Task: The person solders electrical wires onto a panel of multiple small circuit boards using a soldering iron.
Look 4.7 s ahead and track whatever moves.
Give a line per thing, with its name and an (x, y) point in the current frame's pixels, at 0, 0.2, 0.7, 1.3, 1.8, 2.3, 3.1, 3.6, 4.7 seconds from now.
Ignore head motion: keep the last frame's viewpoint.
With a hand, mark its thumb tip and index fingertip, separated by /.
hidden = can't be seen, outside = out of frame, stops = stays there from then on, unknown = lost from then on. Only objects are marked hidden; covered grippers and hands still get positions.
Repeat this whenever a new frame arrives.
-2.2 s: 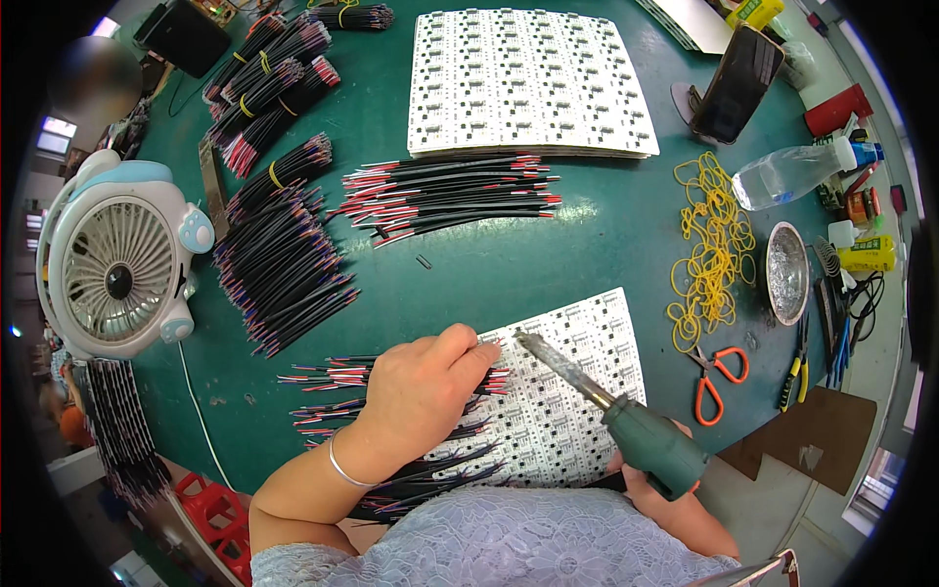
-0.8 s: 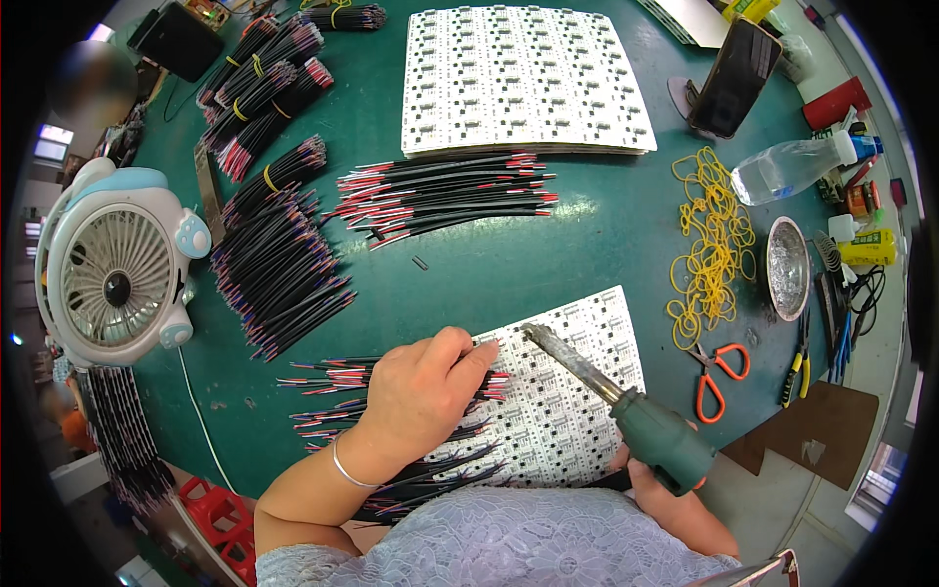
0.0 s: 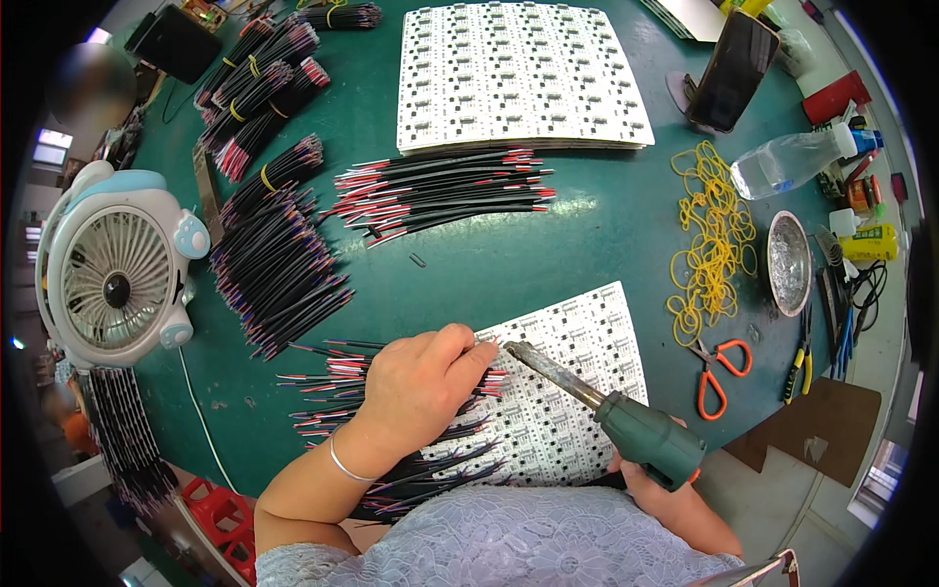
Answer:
green soldering gun: (622, 418) (640, 418) (668, 403) (624, 414) (614, 410) (613, 411) (649, 412) (648, 426) (615, 433)
small bunch of black wires with red and white tips: (409, 383) (408, 384) (390, 433) (406, 375) (411, 373) (413, 370) (395, 385) (413, 400) (421, 397)
left hand: (471, 370)/(485, 349) (472, 369)/(486, 348) (415, 420)/(424, 376) (461, 380)/(485, 354) (456, 389)/(490, 352) (456, 395)/(491, 352) (454, 389)/(484, 352) (458, 400)/(477, 386) (472, 393)/(496, 375)
right hand: (608, 464)/(609, 443) (613, 463)/(612, 440) (650, 455)/(642, 403) (606, 460)/(608, 439) (601, 462)/(604, 437) (601, 465)/(607, 435) (626, 457)/(628, 424) (626, 467)/(624, 445) (609, 476)/(611, 454)

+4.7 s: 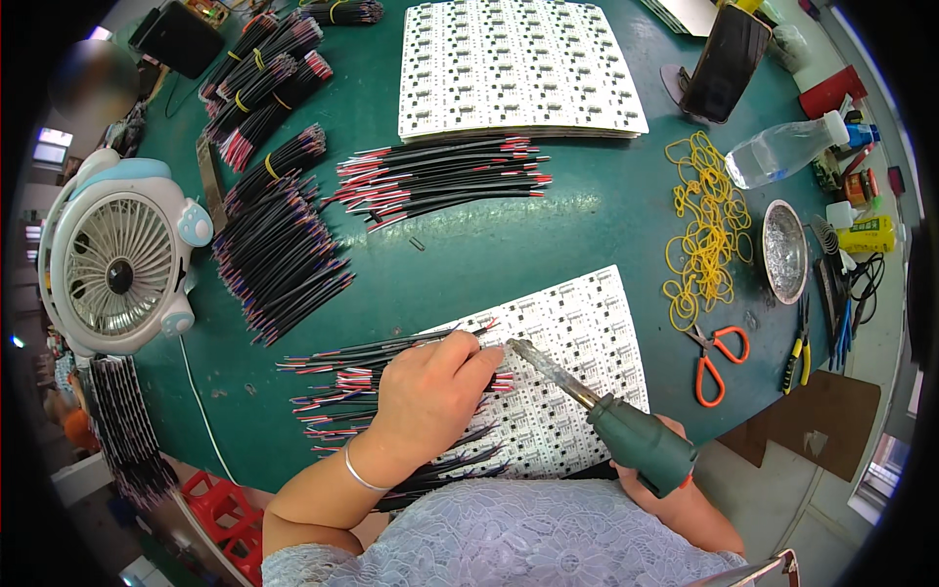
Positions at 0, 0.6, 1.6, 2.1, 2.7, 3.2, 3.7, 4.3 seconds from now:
green soldering gun: (613, 420) (621, 421) (847, 421) (704, 406) (630, 427) (623, 428) (637, 429) (652, 416)
right hand: (608, 463)/(610, 440) (618, 458)/(617, 435) (804, 408)/(818, 381) (676, 456)/(676, 406) (619, 463)/(614, 437) (617, 459)/(613, 440) (619, 464)/(613, 447) (623, 457)/(624, 434)

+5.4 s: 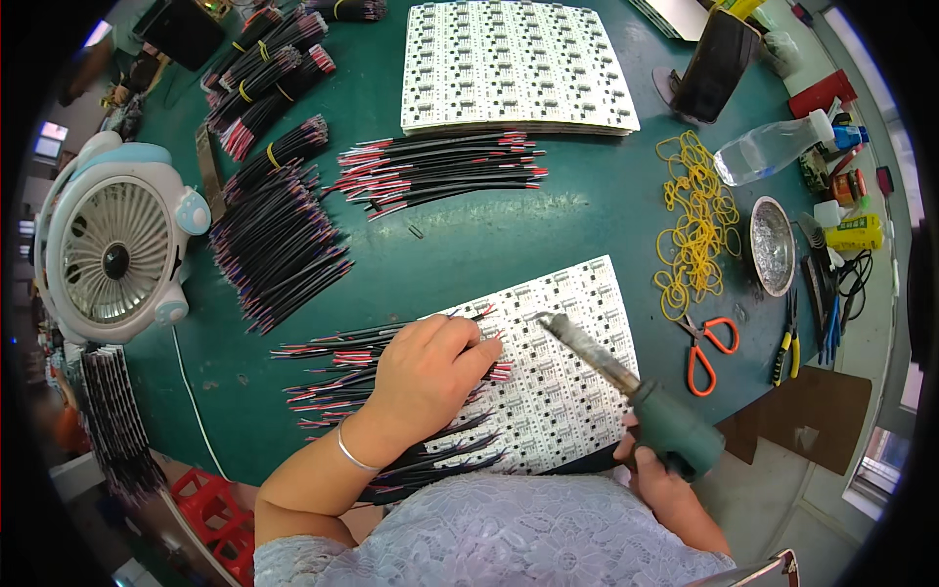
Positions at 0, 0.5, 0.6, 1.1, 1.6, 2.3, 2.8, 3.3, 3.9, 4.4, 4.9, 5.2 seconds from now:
green soldering gun: (656, 406) (645, 408) (648, 414) (629, 425) (629, 427) (618, 428) (635, 430) (625, 430) (631, 441) (623, 435) (640, 440) (691, 412)
small bunch of black wires with red and white tips: (418, 367) (412, 406) (414, 402) (433, 395) (427, 399) (428, 400) (428, 400) (423, 396) (424, 396) (423, 398) (424, 400) (423, 437)
left hand: (471, 366)/(495, 346) (472, 400)/(481, 375) (470, 395)/(477, 375) (481, 391)/(500, 364) (484, 393)/(498, 369) (478, 391)/(499, 368) (476, 392)/(497, 366) (484, 386)/(498, 370) (482, 386)/(496, 366) (478, 383)/(499, 370) (478, 383)/(497, 368) (463, 419)/(486, 399)
right hand: (621, 452)/(619, 430) (619, 450)/(617, 425) (623, 453)/(620, 432) (615, 460)/(613, 436) (617, 463)/(616, 439) (609, 469)/(613, 440) (620, 458)/(622, 435) (608, 475)/(610, 452) (619, 463)/(616, 445) (608, 477)/(610, 456) (614, 476)/(614, 451) (661, 462)/(650, 423)

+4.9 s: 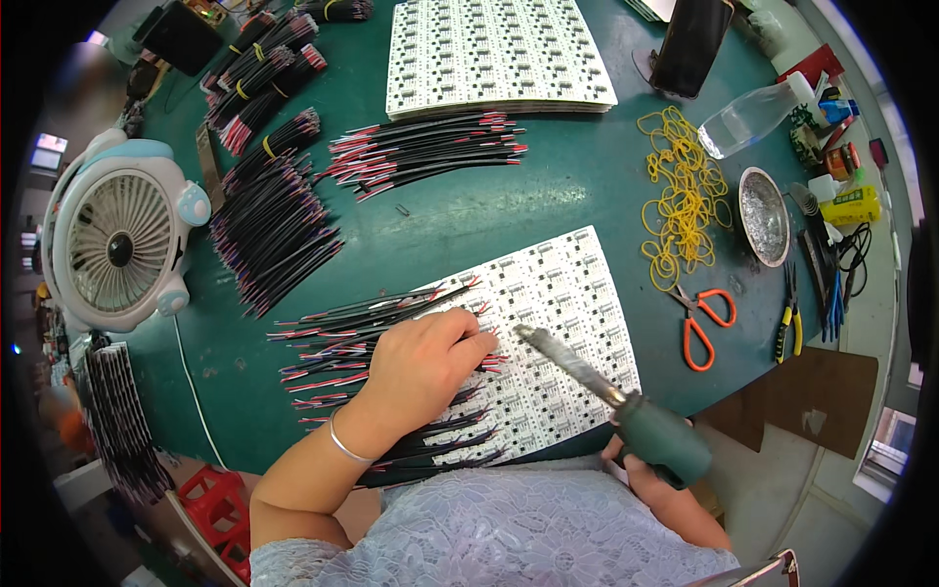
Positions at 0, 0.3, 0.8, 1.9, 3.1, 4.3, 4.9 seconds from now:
green soldering gun: (638, 418) (689, 386) (646, 417) (611, 430) (628, 440) (610, 435) (676, 416)
small bunch of black wires with red and white tips: (415, 377) (409, 408) (424, 387) (424, 391) (425, 394) (424, 397) (412, 429)
left hand: (468, 360)/(487, 344) (451, 391)/(471, 368) (465, 387)/(481, 368) (472, 382)/(490, 364) (467, 385)/(493, 365) (464, 380)/(495, 365) (448, 424)/(467, 400)
right hand: (613, 457)/(612, 430) (660, 439)/(648, 400) (626, 467)/(626, 424) (605, 458)/(604, 436) (609, 461)/(605, 441) (605, 462)/(601, 443) (647, 461)/(650, 411)

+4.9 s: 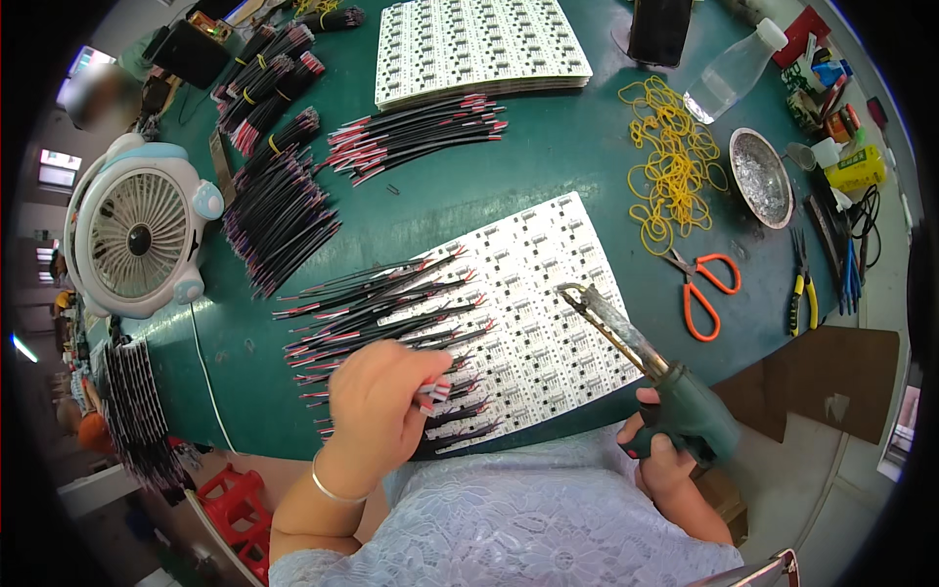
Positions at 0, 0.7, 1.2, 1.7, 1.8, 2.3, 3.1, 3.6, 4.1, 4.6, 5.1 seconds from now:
green soldering gun: (681, 390) (637, 421) (619, 417) (632, 424) (629, 425) (618, 428) (622, 429) (662, 419) (661, 428) (630, 439) (620, 436)
small bunch of black wires with red and white tips: (396, 396) (425, 392) (426, 390) (426, 388) (426, 389) (426, 390) (424, 391) (426, 391) (431, 411) stops
left hand: (434, 394)/(448, 365) (465, 385)/(485, 363) (466, 380)/(489, 360) (467, 380)/(489, 359) (466, 378)/(491, 359) (471, 377)/(492, 360) (466, 373)/(494, 362) (466, 375)/(493, 360) (482, 409)/(491, 391) (490, 394)/(498, 381) (474, 402)/(497, 382)
right hand: (651, 440)/(653, 386) (616, 453)/(610, 433) (614, 447)/(609, 424) (614, 454)/(609, 435) (612, 455)/(608, 436) (607, 451)/(605, 437) (611, 458)/(604, 442) (635, 451)/(627, 437) (639, 461)/(633, 436) (617, 470)/(612, 452) (611, 471)/(611, 452)

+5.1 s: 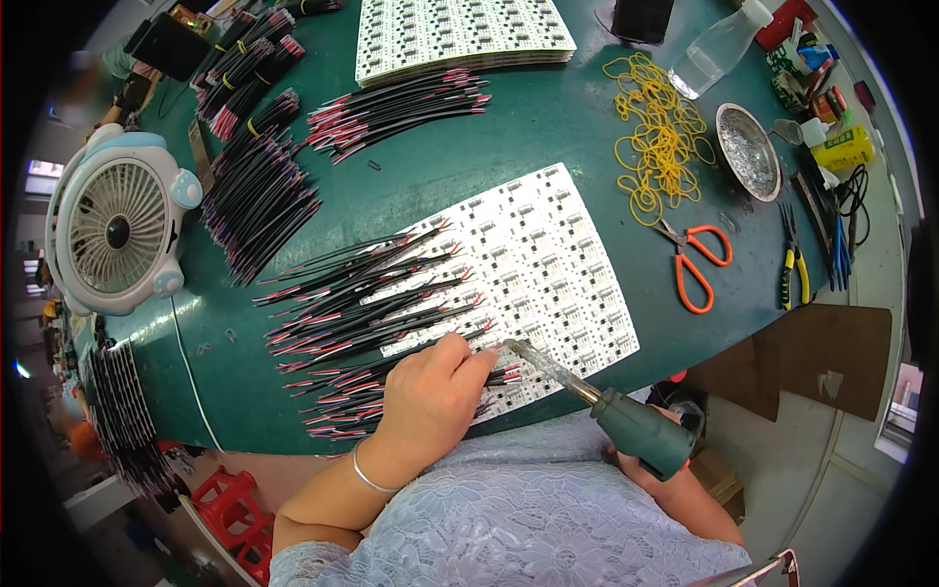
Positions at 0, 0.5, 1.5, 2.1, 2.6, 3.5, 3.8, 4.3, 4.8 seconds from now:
green soldering gun: (618, 414) (628, 417) (625, 423) (667, 410) (646, 427) (637, 432) (630, 433) (642, 432) (626, 441)
small bunch of black wires with red and white tips: (425, 387) (425, 387) (421, 388) (413, 403) (435, 412) stops
left hand: (466, 382)/(489, 360) (465, 382)/(491, 357) (465, 373)/(492, 357) (461, 394)/(477, 373) (475, 404)/(500, 379) (476, 403)/(501, 379) (473, 398)/(503, 380) stops
right hand: (610, 451)/(609, 431) (614, 450)/(610, 432) (612, 453)/(607, 436) (644, 459)/(645, 405) (628, 464)/(622, 445) (624, 460)/(616, 443) (619, 467)/(614, 449) stops

